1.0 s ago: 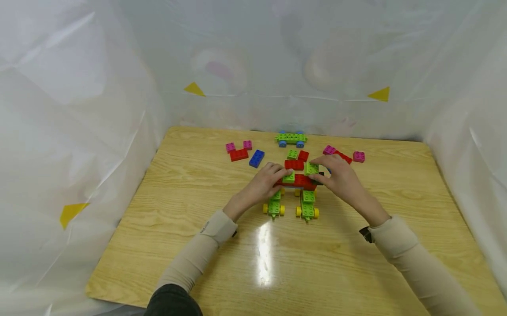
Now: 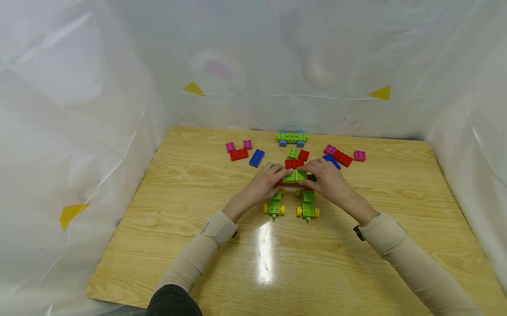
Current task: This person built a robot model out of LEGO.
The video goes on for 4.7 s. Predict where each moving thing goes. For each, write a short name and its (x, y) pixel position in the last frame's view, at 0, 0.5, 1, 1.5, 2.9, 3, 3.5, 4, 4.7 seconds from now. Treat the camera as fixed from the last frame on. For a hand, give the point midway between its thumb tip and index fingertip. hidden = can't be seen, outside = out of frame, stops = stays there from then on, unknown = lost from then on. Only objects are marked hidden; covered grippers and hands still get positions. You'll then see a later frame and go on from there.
right hand: (301, 177) (301, 177) (301, 179) (302, 179) (301, 180) (301, 180) (301, 182) (301, 182) (319, 155)

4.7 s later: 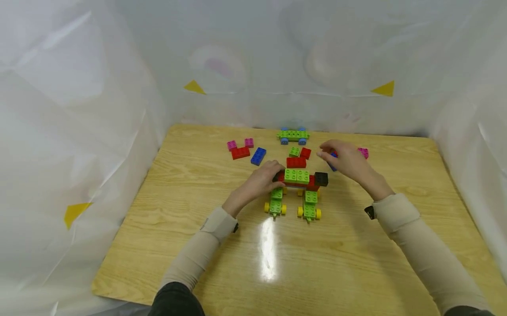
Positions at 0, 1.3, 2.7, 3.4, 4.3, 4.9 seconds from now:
blue rectangular brick: (334, 162) (322, 152) (298, 173) stops
left hand: (288, 179) (286, 173) (283, 178) (283, 178) (283, 178) (262, 153)
right hand: (321, 153) (325, 154) (300, 176) (300, 176) (302, 174) (306, 176)

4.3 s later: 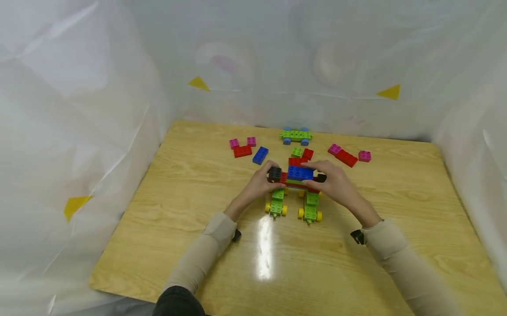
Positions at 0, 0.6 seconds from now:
left hand: (285, 178) (265, 153)

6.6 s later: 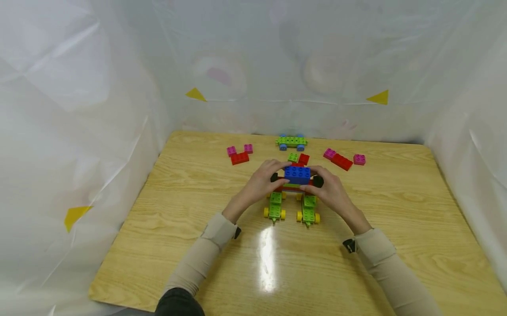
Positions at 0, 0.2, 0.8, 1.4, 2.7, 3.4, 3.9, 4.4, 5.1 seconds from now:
left hand: (293, 173) (292, 172) (290, 172) (287, 173) (276, 175) (281, 178) stops
right hand: (305, 179) (305, 179) (305, 180) (306, 180) (305, 180) (307, 178) (342, 153) (341, 159) (344, 163)

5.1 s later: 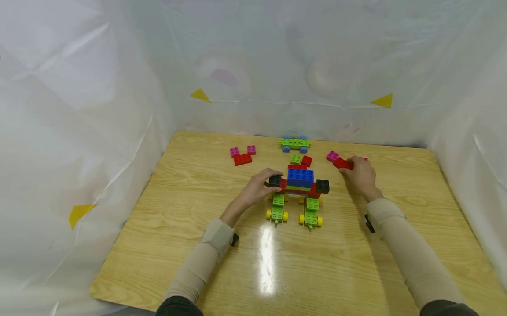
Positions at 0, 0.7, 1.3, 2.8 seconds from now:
red rectangular brick: (344, 164) (340, 158) (316, 170) (316, 173)
left hand: (284, 181) (285, 182) (284, 181) (265, 159)
right hand: (347, 165) (340, 158) (317, 171) (310, 175)

